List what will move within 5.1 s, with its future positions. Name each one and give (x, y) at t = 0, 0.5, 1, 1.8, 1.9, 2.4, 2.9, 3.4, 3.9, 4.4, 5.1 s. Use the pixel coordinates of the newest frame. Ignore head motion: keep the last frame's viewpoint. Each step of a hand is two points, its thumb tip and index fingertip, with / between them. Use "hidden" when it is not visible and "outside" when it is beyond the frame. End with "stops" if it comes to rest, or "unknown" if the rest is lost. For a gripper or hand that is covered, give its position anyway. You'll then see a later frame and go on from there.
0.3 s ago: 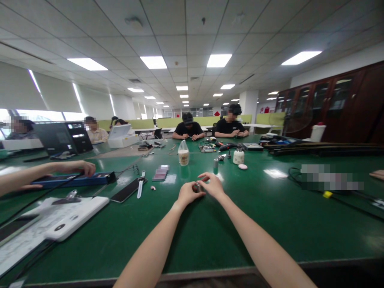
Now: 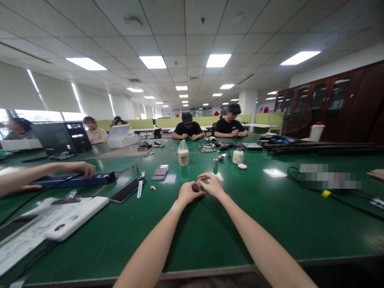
right hand: (199, 181)/(198, 178) (198, 181)/(198, 178) (200, 181)/(198, 180) (210, 186)/(208, 182) (210, 185)/(208, 184) (198, 181)/(195, 180) (200, 175)/(202, 174) (199, 181)/(198, 177) (210, 185)/(210, 183) (211, 186)/(209, 182) (199, 181)/(198, 180)

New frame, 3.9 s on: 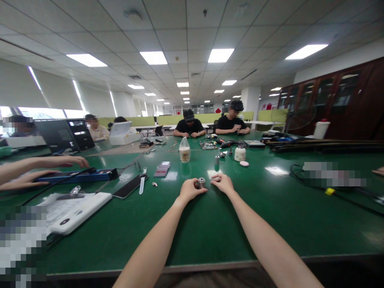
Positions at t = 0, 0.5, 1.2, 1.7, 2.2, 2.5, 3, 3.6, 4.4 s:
right hand: (212, 182)/(212, 180) (212, 183)/(211, 180) (200, 178)/(199, 177) (200, 177)/(199, 172) (202, 179)/(199, 174) (201, 177)/(200, 173) (212, 183)/(211, 178) (206, 175)/(207, 174) (203, 172)/(202, 171)

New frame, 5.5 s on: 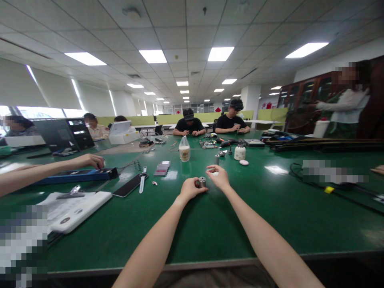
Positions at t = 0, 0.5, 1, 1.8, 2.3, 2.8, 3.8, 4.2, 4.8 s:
right hand: (207, 172)/(207, 168) (211, 182)/(209, 179) (203, 174)/(200, 173) (202, 177)/(199, 176) (201, 177)/(200, 173) (208, 172)/(207, 170) (209, 174)/(207, 173) (201, 178)/(198, 176) (201, 177)/(199, 176)

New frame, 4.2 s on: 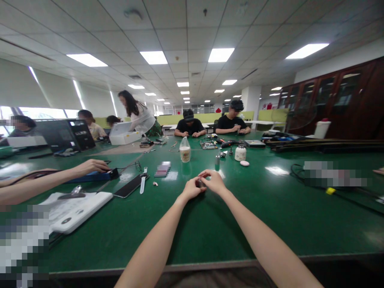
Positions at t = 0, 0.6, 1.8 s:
right hand: (201, 178)/(199, 177) (202, 178)/(200, 177) (211, 181)/(209, 179)

